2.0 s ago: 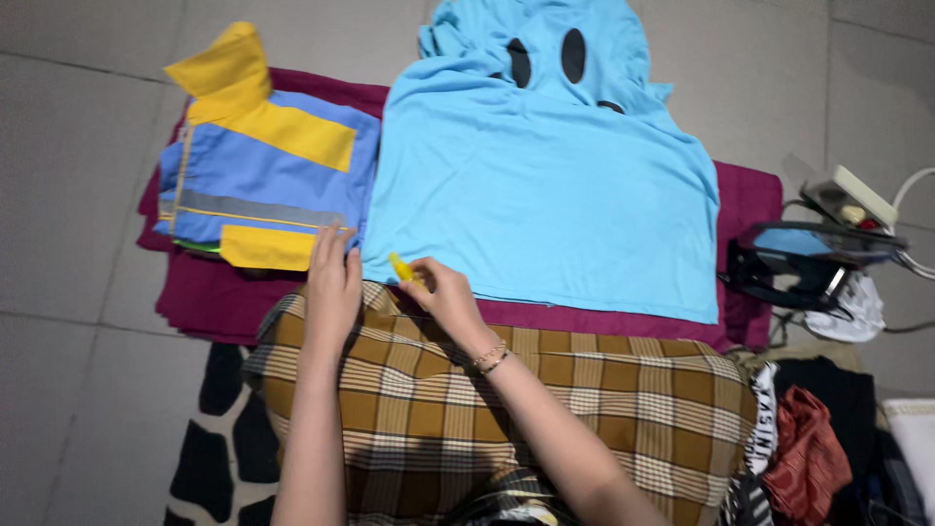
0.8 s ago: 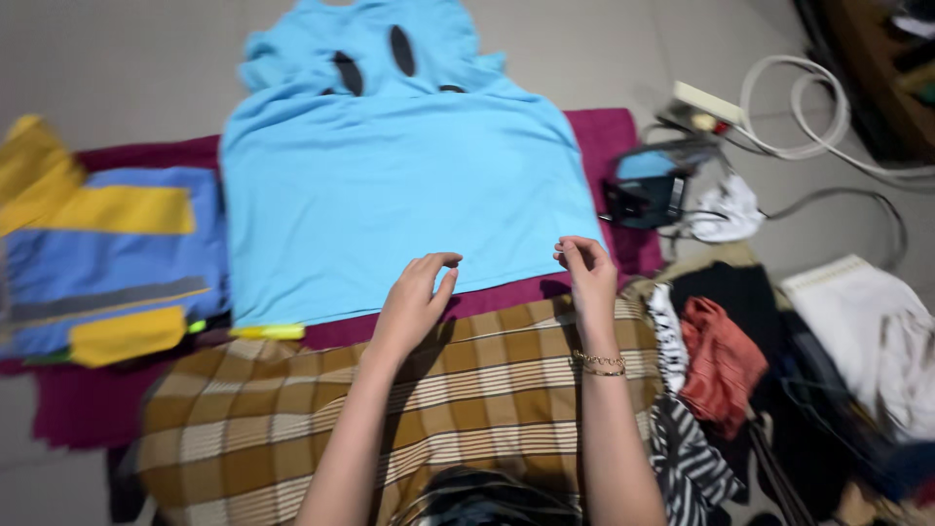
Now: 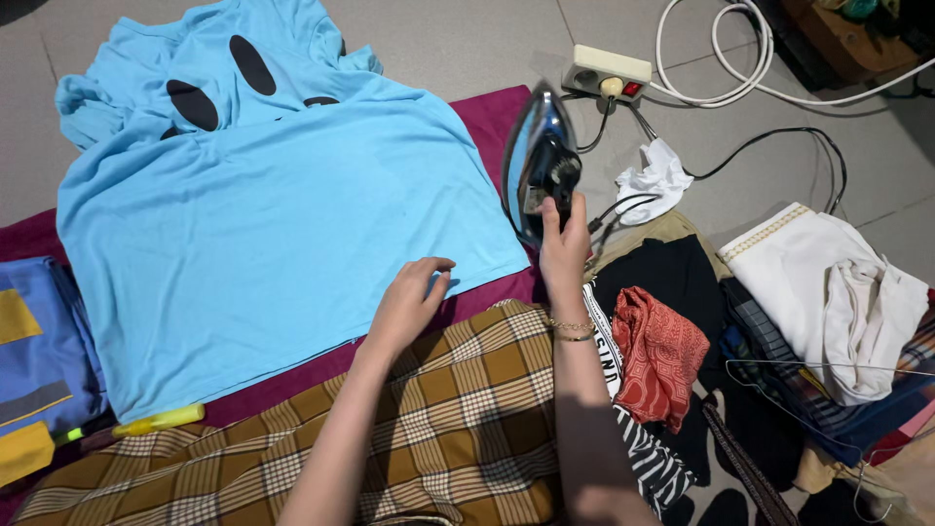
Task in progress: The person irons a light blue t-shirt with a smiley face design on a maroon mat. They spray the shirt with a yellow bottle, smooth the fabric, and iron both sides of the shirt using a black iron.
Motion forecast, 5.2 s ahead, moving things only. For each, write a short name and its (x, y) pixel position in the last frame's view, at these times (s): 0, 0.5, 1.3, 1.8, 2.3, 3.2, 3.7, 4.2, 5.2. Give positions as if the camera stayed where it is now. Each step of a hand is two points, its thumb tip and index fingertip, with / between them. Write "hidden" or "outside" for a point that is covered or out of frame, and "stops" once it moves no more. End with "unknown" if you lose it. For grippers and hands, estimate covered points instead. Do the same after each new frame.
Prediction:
black iron: (542, 164) (439, 238) (453, 231) (475, 195) (480, 202) (420, 223) (409, 170) (413, 253) (382, 270)
left hand: (447, 275)/(450, 267) (392, 265)/(369, 239) (398, 268)/(373, 238) (399, 269)/(374, 240) (400, 270)/(374, 240) (399, 269)/(368, 236) (400, 271)/(368, 240) (358, 283)/(334, 253) (357, 297)/(335, 269)
right hand: (547, 202)/(551, 201) (443, 234)/(461, 226) (466, 232)/(485, 228) (482, 181)/(503, 192) (487, 178)/(512, 196) (435, 231)/(449, 223) (416, 150)/(446, 160) (430, 236)/(459, 237) (406, 266)/(429, 255)

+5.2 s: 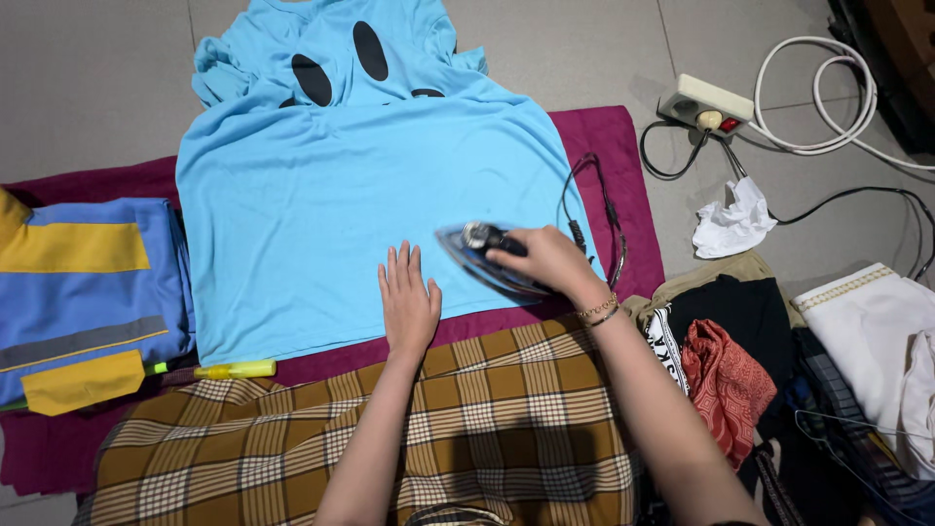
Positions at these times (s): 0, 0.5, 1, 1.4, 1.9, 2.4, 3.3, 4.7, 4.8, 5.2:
black iron: (494, 257) (504, 228) (498, 182) (472, 231) (466, 197) (538, 169) (558, 208) (477, 250) (465, 267) (472, 203)
left hand: (429, 280)/(412, 248) (423, 275)/(405, 244) (402, 260)/(380, 229) (405, 259)/(379, 227) (403, 259)/(378, 227) (446, 255)/(427, 221) (458, 253)/(447, 220) (415, 284)/(392, 249) (397, 282)/(372, 249) (381, 282)/(358, 250)
right hand: (490, 257)/(509, 252) (492, 204)/(518, 219) (492, 147)/(517, 167) (466, 225)/(488, 222) (452, 179)/(480, 190) (540, 133)/(564, 156) (556, 180)/(578, 194) (465, 230)/(491, 237) (460, 256)/(485, 256) (461, 175)/(489, 198)

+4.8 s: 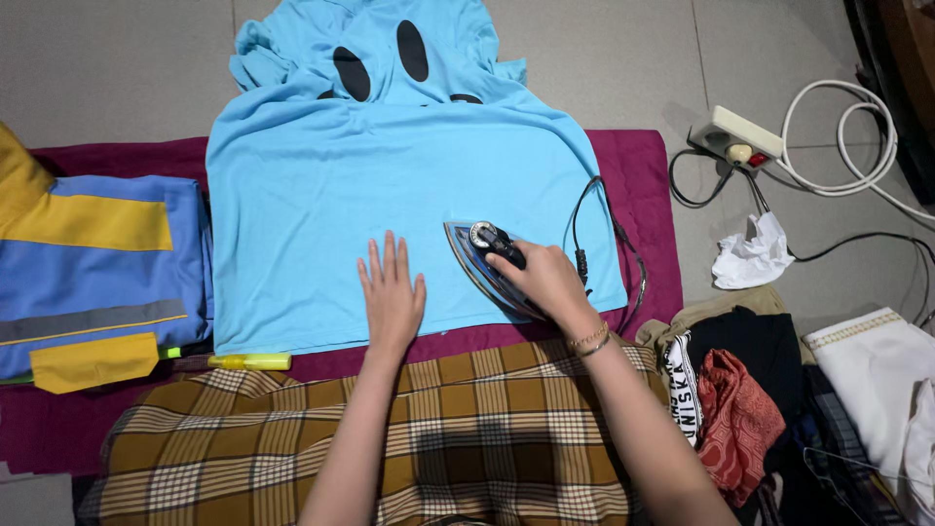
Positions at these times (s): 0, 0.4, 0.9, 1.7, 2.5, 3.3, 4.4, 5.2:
black iron: (494, 266) (504, 203) (493, 232) (490, 212) (550, 187) (580, 196) (527, 234) (557, 185)
left hand: (420, 275)/(398, 240) (405, 274)/(384, 240) (406, 273)/(385, 240) (405, 273)/(386, 239) (469, 262)/(457, 227) (470, 260)/(459, 226) (449, 293)/(440, 259) (499, 270)/(494, 267)
right hand: (491, 255)/(514, 257) (498, 174)/(521, 200) (487, 210)/(518, 223) (482, 186)/(512, 205) (550, 158)/(574, 181) (584, 164)/(600, 186) (522, 221)/(549, 224) (534, 280)/(542, 278)

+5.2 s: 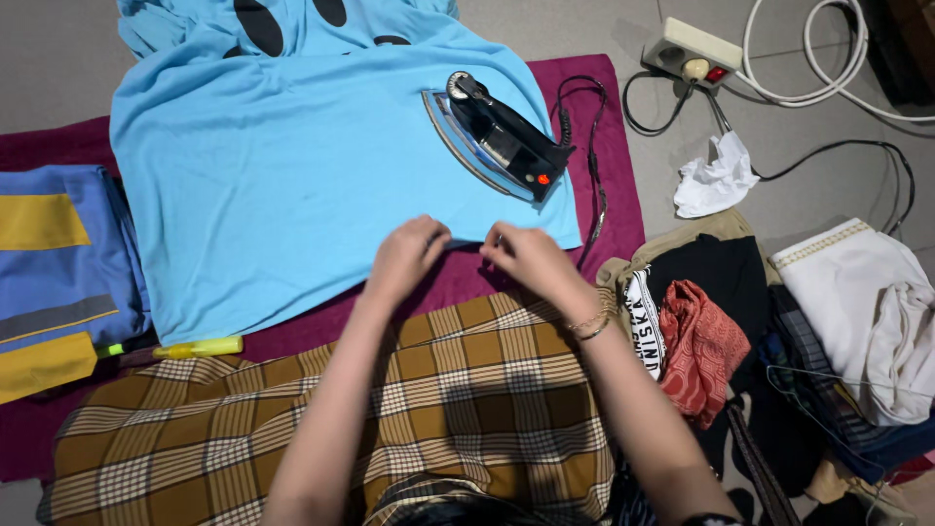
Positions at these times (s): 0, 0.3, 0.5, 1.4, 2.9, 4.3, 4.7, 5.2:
black iron: (497, 140) (497, 140) (497, 140) (497, 140) (497, 140) (484, 132) (496, 197) (521, 156)
left hand: (447, 240)/(442, 238) (448, 250)/(447, 248) (445, 252)/(446, 250) (438, 250)/(436, 227) (487, 266)/(496, 258) (445, 217)/(422, 175) (435, 212)/(405, 175) (435, 217)/(411, 181)
right hand: (481, 247)/(491, 244) (483, 257)/(493, 241) (483, 257)/(493, 242) (482, 226)/(493, 199) (597, 240)/(597, 228) (484, 125)/(524, 93) (487, 190)/(518, 186) (520, 125)/(552, 155)

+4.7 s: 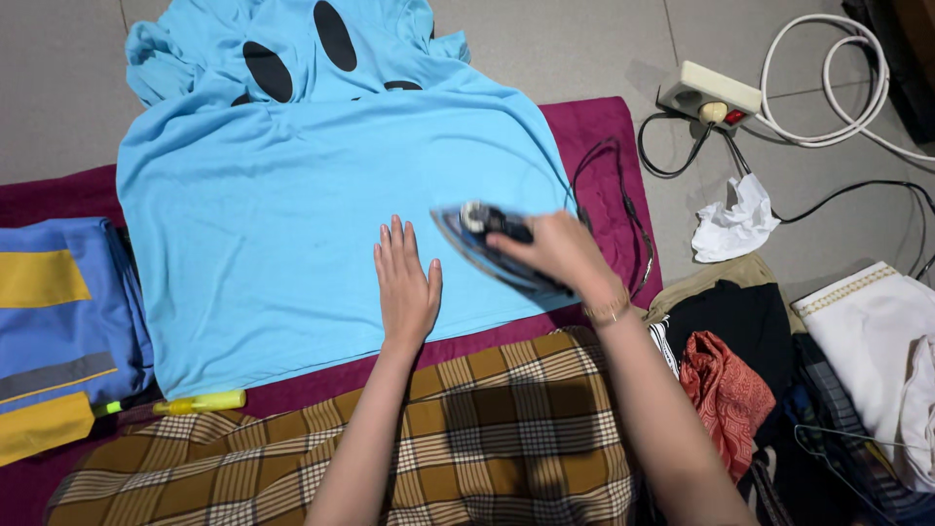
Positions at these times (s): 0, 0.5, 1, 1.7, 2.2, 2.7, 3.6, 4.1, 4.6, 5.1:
black iron: (498, 245) (524, 203) (473, 262) (425, 279) (409, 275) (385, 238) (373, 270) (386, 274) (365, 312) (346, 323)
left hand: (436, 261)/(405, 224) (436, 265)/(411, 229) (390, 280)/(356, 243) (360, 303)/(332, 268) (356, 302)/(319, 270) (356, 304)/(311, 274) (342, 312)/(299, 279) (302, 297)/(265, 271) (295, 347)/(278, 326) (233, 344)/(218, 323)
right hand: (489, 243)/(521, 236) (523, 176)/(556, 203) (466, 257)/(503, 260) (418, 271)/(451, 257) (399, 267)/(429, 260) (368, 220)/(408, 227) (359, 268)/(400, 257) (375, 252)/(417, 261) (357, 304)/(396, 291) (343, 317)/(384, 300)

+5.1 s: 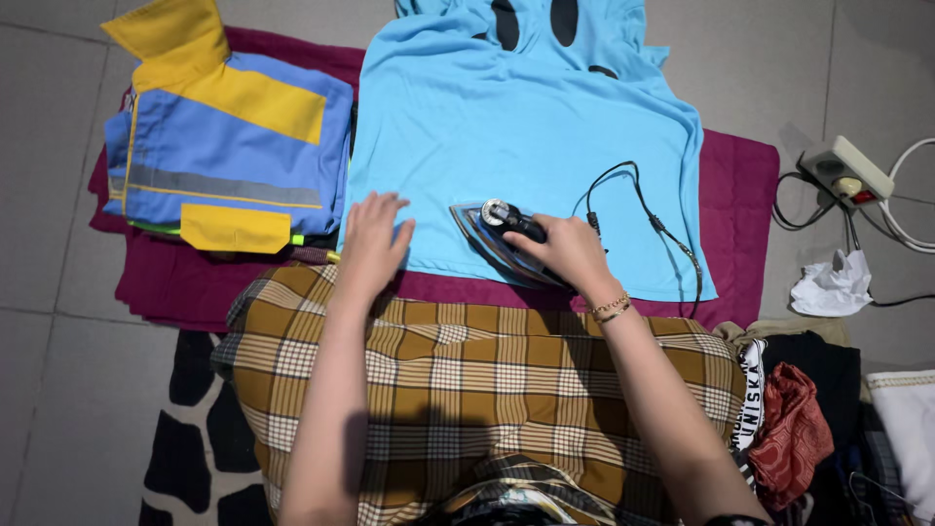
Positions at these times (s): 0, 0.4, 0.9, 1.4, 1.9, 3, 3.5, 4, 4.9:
black iron: (507, 243) (519, 248) (519, 248) (519, 248) (489, 239) (452, 224) (445, 196) (447, 163) (417, 191)
yellow spray bottle: (333, 257) (333, 257) (336, 224) (250, 174) stops
left hand: (412, 221)/(403, 200) (307, 207)/(294, 182) (275, 209)/(258, 190) (310, 215)/(293, 192) (388, 211)/(381, 187) (369, 208)/(344, 179) (369, 209)/(343, 181) (367, 209)/(342, 182) (362, 203)/(340, 178)
right hand: (507, 236)/(537, 238) (399, 264)/(405, 248) (362, 252)/(372, 229) (328, 206)/(330, 192) (483, 227)/(513, 212) (440, 233)/(479, 218) (429, 197)/(467, 194) (426, 134)/(471, 154) (400, 200)/(442, 186)

